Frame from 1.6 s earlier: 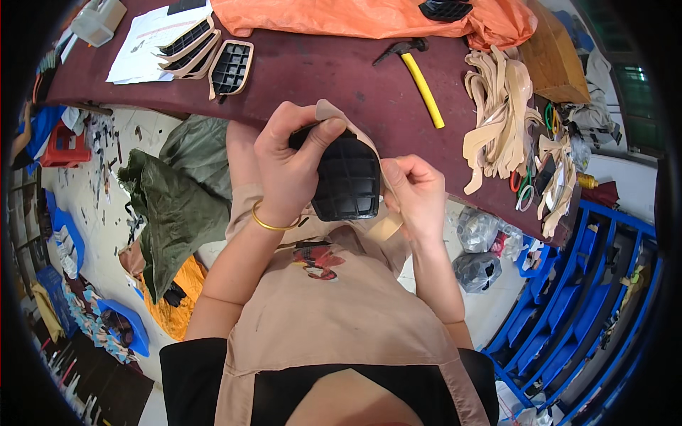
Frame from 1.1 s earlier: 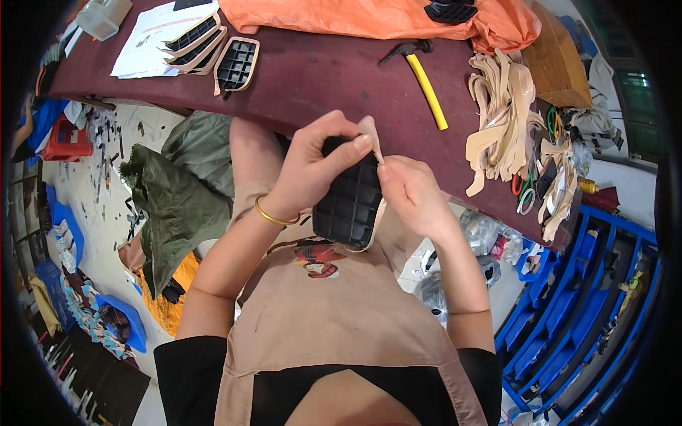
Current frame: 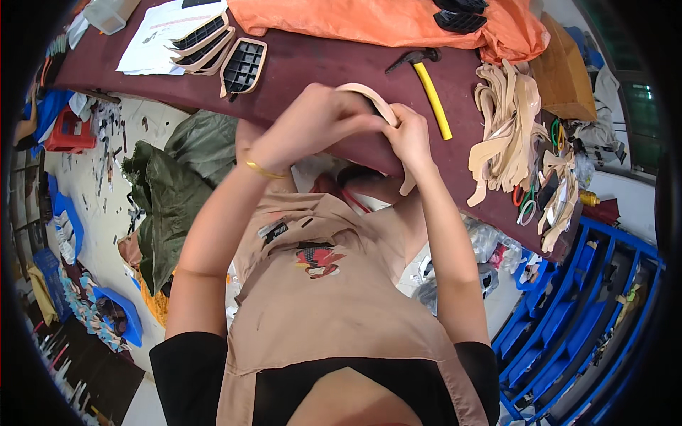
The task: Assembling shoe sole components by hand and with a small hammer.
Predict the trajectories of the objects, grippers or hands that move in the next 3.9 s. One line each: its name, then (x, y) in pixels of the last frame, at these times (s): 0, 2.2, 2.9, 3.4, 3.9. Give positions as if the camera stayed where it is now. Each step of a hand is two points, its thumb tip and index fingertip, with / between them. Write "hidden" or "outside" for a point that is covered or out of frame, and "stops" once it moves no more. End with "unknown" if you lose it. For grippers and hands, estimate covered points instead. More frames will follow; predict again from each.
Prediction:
black plastic sole piece: (362, 106) (322, 143) (323, 155) (323, 133) (316, 122)
beige edging strip: (378, 101) (342, 108) (336, 109) (313, 77) (299, 64)
left hand: (355, 134)/(346, 130) (339, 134)/(318, 125) (327, 127)/(316, 138) (301, 93)/(316, 97) (283, 83)/(304, 83)
right hand: (374, 122)/(383, 116) (432, 143)/(433, 142) (387, 146)/(388, 147) (379, 136)/(376, 141) (371, 143)/(370, 149)

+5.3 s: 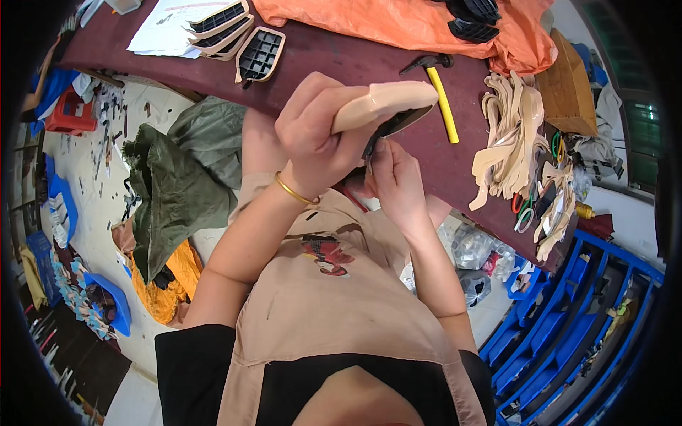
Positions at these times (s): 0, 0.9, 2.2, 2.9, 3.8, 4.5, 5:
black plastic sole piece: (392, 122) (391, 126) (397, 154) (367, 145) (365, 147) (368, 137) (364, 124)
beige edging strip: (396, 94) (404, 75) (395, 132) (368, 117) (357, 121) (370, 110) (367, 93)
yellow-handled hammer: (440, 92) (440, 92) (440, 92) (411, 131) (390, 134) (408, 183) (444, 120)
left hand: (376, 106)/(363, 100) (382, 85)/(389, 95) (349, 110)/(386, 155) (350, 149)/(357, 159) (348, 138)/(354, 150) (346, 140)/(354, 147) (336, 118)/(360, 128)
right hand: (374, 146)/(367, 160) (422, 125)/(400, 138) (393, 117)/(404, 116) (418, 147)/(421, 123) (402, 149)/(399, 125) (411, 197)/(413, 181) (375, 152)/(369, 164)

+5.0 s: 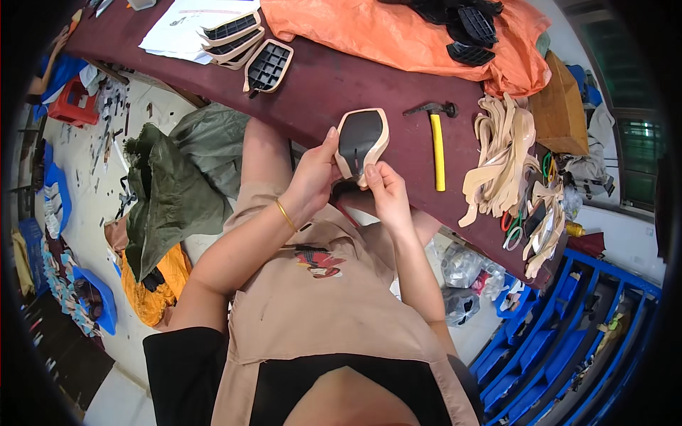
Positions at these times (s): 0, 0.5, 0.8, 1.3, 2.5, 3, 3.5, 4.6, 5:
black plastic sole piece: (360, 138) (377, 132) (375, 131) (376, 158) (356, 115) (332, 88) (269, 60) stops
beige edging strip: (364, 110) (383, 106) (368, 102) (388, 124) (368, 94) (344, 77) (283, 36) stops
yellow-handled hammer: (437, 138) (437, 138) (437, 138) (437, 138) (403, 142) (432, 118) (476, 76) stops
beige edging strip: hidden hidden hidden hidden hidden hidden (507, 156) (448, 176) (427, 149)
left hand: (334, 132)/(356, 142) (357, 136)/(362, 144) (366, 156)/(358, 158) (357, 160)/(352, 181) (345, 136)/(340, 148) (321, 95)/(318, 106) (215, 89)/(217, 118) (432, 131)/(446, 150) (455, 103)/(444, 116)
right hand: (369, 165)/(364, 177) (375, 163)/(363, 172) (386, 157)/(373, 164) (397, 161)/(378, 157) (407, 156)/(412, 139) (427, 127)/(433, 114) (502, 150)/(505, 148) (449, 160)/(450, 140) (417, 141)/(419, 128)

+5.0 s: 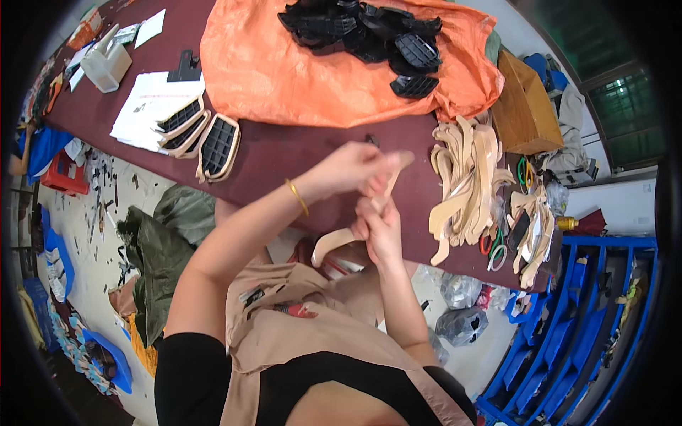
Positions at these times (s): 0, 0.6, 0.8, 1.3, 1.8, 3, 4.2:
beige edging strip: (375, 208) (446, 248) (442, 251) (298, 289) (329, 287) (315, 321) (339, 360)
black plastic sole piece: (413, 86) (380, 79) (309, 109) (326, 221) (329, 249) (327, 278) (326, 320)
left hand: (393, 157)/(387, 170) (379, 69)/(371, 71) (305, 118)/(287, 93) (315, 221)/(319, 204) (314, 246)/(315, 232) (310, 286)/(329, 251) (300, 348)/(298, 333)
right hand: (364, 202)/(367, 186) (474, 233)/(463, 226) (473, 238)/(468, 222) (304, 289)/(313, 275) (358, 286)/(369, 287) (354, 291)/(360, 284) (376, 310)/(378, 294)

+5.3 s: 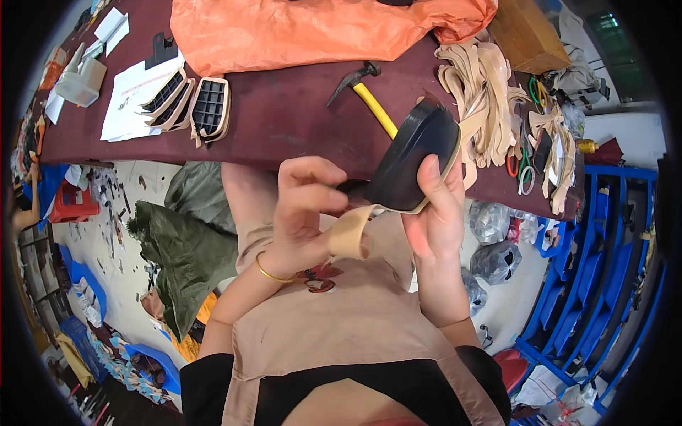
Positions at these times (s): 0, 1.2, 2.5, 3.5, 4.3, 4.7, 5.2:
beige edging strip: (400, 211) (362, 261) (356, 255) (345, 188) (359, 184) (350, 178) (312, 126)
black plastic sole piece: (416, 158) (380, 211) (360, 213) (391, 166) (399, 162) (395, 161) (325, 184)
left hand: (368, 213)/(339, 180) (359, 185)/(368, 163) (337, 154)/(357, 173) (290, 131)/(349, 113) (386, 187)/(366, 137) (378, 165)/(366, 133) (232, 125)/(347, 115)
right hand: (432, 157)/(436, 117) (381, 222)/(370, 153) (386, 157)/(359, 158) (463, 152)/(425, 119) (462, 151)/(431, 127) (457, 155)/(432, 130) (381, 202)/(362, 200)

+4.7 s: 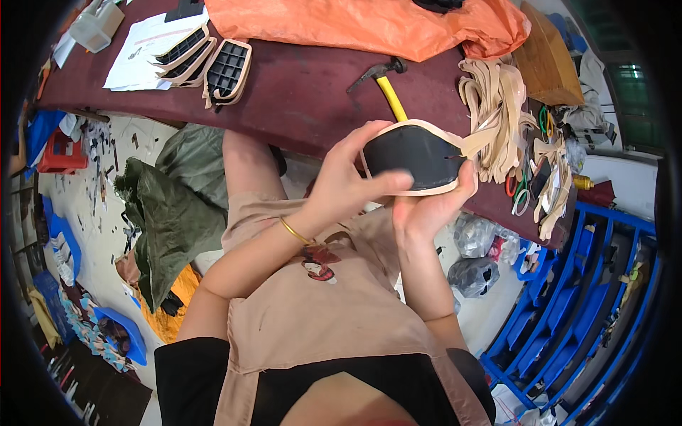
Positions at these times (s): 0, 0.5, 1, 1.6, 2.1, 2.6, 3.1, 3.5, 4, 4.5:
beige edging strip: (365, 167) (344, 107) (370, 131) (355, 114) (417, 88) (357, 108) (374, 129) (374, 133) (357, 207) (317, 80)
black plastic sole piece: (413, 159) (351, 168) (359, 178) (346, 155) (399, 133) (358, 158) (365, 177) (360, 182) (346, 193) (312, 108)
left hand: (399, 159)/(389, 126) (268, 85)/(383, 104) (308, 111)/(385, 120) (309, 91)/(337, 109) (364, 189)/(375, 177) (332, 121)/(345, 110) (358, 138)/(366, 127) (359, 143)/(367, 132) (359, 146)/(365, 138) (292, 119)/(298, 94)
right hand: (474, 166)/(453, 136) (393, 196)/(373, 191) (369, 202)/(350, 206) (353, 175)/(369, 168) (399, 153)/(395, 136) (375, 171)/(356, 157) (386, 156)/(379, 141) (392, 148)/(389, 147) (365, 143)/(370, 150) (399, 96)/(408, 84)

